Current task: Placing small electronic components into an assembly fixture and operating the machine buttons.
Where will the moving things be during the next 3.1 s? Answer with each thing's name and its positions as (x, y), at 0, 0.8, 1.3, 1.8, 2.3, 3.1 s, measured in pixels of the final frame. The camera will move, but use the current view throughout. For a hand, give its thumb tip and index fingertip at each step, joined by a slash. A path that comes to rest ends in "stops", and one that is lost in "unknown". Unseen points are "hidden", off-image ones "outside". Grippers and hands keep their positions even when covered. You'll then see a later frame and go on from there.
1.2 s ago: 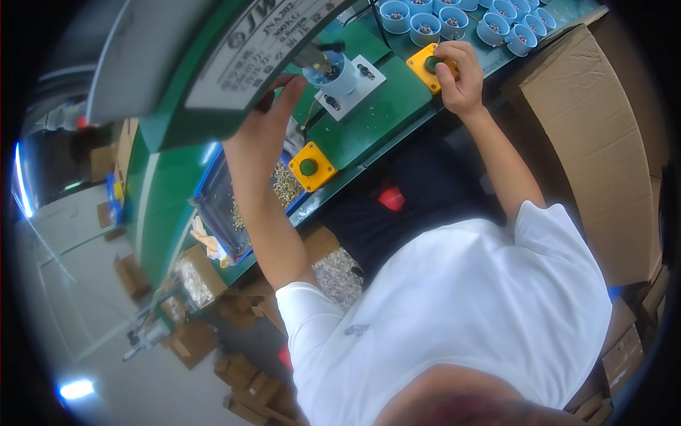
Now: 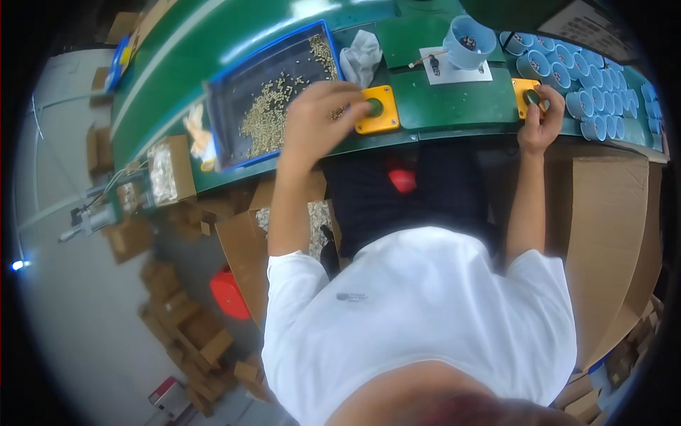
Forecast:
light blue plastic cup housing: (468, 43) (468, 43) (468, 43) (585, 45) hidden hidden
left hand: (354, 102)/(345, 97) (315, 103)/(313, 98) (308, 105)/(304, 99) (305, 105)/(301, 100) (303, 108)/(299, 104) (301, 106)/(296, 99)
right hand: (532, 102)/(534, 90) (537, 100)/(538, 90) (494, 80)/(519, 59) (569, 31)/(583, 24) outside (489, 87)/(530, 51)

